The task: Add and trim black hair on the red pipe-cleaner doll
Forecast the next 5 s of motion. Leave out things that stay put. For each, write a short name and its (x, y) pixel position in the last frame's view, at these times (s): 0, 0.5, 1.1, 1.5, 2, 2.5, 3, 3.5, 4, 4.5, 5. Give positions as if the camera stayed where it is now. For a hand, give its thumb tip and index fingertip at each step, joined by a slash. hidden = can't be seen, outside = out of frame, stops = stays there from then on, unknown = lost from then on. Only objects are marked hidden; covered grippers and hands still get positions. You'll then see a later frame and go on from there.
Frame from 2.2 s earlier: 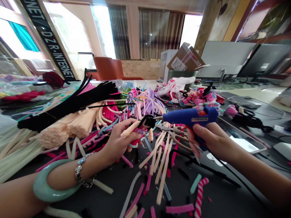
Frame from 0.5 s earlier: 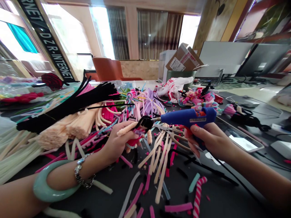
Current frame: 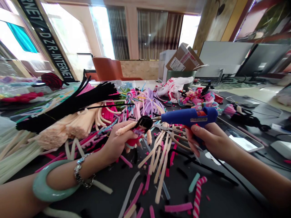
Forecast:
blue hot glue gun: (192, 119) (193, 119) (192, 118) (191, 119) (191, 119) (191, 119) (191, 120) (193, 120) (193, 121) (194, 122) (190, 112)
left hand: (139, 134)/(141, 130) (138, 134)/(142, 130) (137, 134)/(141, 131) (136, 135)/(141, 132) (136, 135)/(140, 131) (136, 135)/(140, 131) (132, 135)/(136, 128) (132, 136)/(134, 133) (132, 136)/(133, 134) (130, 133)/(132, 130) (132, 133)/(137, 130)
right hand: (189, 127)/(194, 142) (191, 127)/(191, 138) (189, 126)/(192, 139) (189, 127)/(198, 146) (190, 128)/(193, 142) (190, 127)/(189, 139) (190, 128)/(195, 142) (191, 129)/(195, 142) (191, 130)/(198, 145) (192, 130)/(192, 140) (182, 118)/(188, 130)

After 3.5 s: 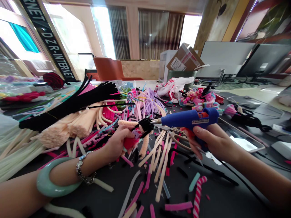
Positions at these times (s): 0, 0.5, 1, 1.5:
blue hot glue gun: (193, 120) (193, 120) (195, 122) (190, 112)
right hand: (191, 128)/(195, 141) (192, 129)/(198, 144) (193, 130)/(192, 140) (183, 118)/(189, 130)

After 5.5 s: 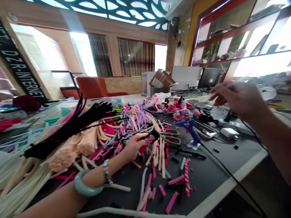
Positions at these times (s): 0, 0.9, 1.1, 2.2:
clear glue stick: hidden (220, 111) (216, 111) (210, 116)
right hand: (211, 87)/(207, 94) (204, 115)/(202, 118) (200, 116)/(200, 119) (197, 118)/(198, 123)

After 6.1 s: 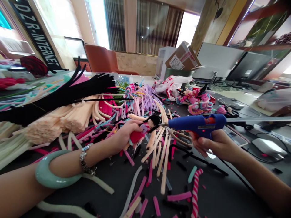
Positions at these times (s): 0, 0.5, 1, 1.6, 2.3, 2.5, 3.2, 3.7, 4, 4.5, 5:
red pipe-cleaner doll: (143, 129) (144, 128) (144, 129) (144, 129) (144, 130) (145, 130) (147, 132) (146, 134) stops
blue hot glue gun: (201, 125) (201, 127) (200, 128) (203, 127) (207, 123) (207, 122) (210, 124) (209, 126) (209, 128) (208, 129) (207, 130)
clear glue stick: (257, 120) (252, 125) (251, 127) (255, 125) (258, 122) (258, 122) (259, 121) (256, 122) (253, 123) (254, 124) (253, 126)
left hand: (144, 127)/(145, 129) (143, 125)/(144, 127) (143, 128)/(143, 127) (142, 128)/(144, 127) (143, 129)/(145, 130) (144, 131)/(146, 134) (148, 136)/(155, 134) (145, 137)/(148, 136) (144, 139)/(148, 136) (147, 140)/(149, 134) (150, 141)/(149, 133)
right hand: (197, 140)/(194, 140) (193, 142)/(194, 144) (192, 143)/(194, 145) (194, 141)/(196, 143) (199, 138)/(198, 138) (199, 137)/(198, 138) (202, 140)/(203, 141) (203, 142)/(203, 142) (204, 143)/(203, 144) (202, 145)/(204, 145) (201, 148)/(201, 147)

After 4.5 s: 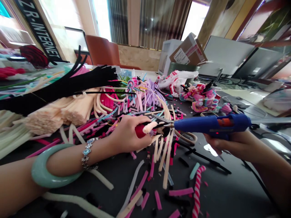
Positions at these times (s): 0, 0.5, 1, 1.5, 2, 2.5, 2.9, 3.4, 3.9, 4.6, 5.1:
red pipe-cleaner doll: (148, 130) (148, 129) (147, 126) (142, 118) (140, 121) (138, 119) (139, 121) (143, 123) stops
blue hot glue gun: (216, 125) (213, 127) (230, 122) (234, 112) (216, 118) (214, 119) (231, 122) stops
clear glue stick: (272, 121) (271, 123) outside outside (267, 119) (267, 120) (270, 120) stops
black pipe cleaner: (207, 159) (207, 159) (207, 159) (207, 159) (207, 159) (207, 159) (199, 155) (190, 142) (184, 116) (182, 134) (182, 134)
left hand: (150, 135)/(151, 129) (153, 135)/(151, 128) (147, 131)/(150, 129) (146, 117)/(146, 115) (143, 118)/(146, 117) (145, 116)/(144, 114) (148, 119)/(145, 113) (155, 125)/(143, 114) (154, 125)/(144, 109) (155, 121)/(145, 109) (154, 118)/(146, 110)
right hand: (208, 142)/(208, 141) (206, 145)/(205, 143) (216, 137)/(212, 133) (220, 119)/(224, 129) (209, 121)/(209, 130) (208, 125)/(211, 131) (204, 152)/(204, 155) (186, 137)/(183, 138) (177, 104)/(174, 104) (170, 107)/(168, 108) (172, 106)/(171, 110)

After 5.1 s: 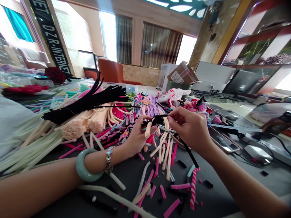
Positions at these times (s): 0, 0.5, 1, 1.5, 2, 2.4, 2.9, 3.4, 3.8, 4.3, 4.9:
black pipe cleaner: (178, 137) (178, 137) (180, 136) (182, 137) (181, 137) (181, 138) (179, 139) (176, 140) (174, 142) (173, 144) (168, 144)
left hand: (158, 126)/(152, 121) (157, 125)/(153, 121) (157, 124)/(154, 122) (157, 124)/(155, 122) (155, 124)/(155, 122) (155, 123)/(154, 120) (153, 123)/(153, 123) (154, 124)/(152, 124) (153, 124)/(151, 124) (152, 124)/(150, 125) (151, 123)/(149, 123)
right hand: (170, 118)/(170, 120) (170, 119)/(170, 121) (170, 119)/(170, 121) (170, 119)/(169, 121) (169, 121)/(168, 121) (169, 122)/(167, 122) (167, 124)/(166, 124) (166, 125)/(165, 127) (164, 127)/(164, 129) (162, 128)/(164, 133) (159, 130)/(161, 134)

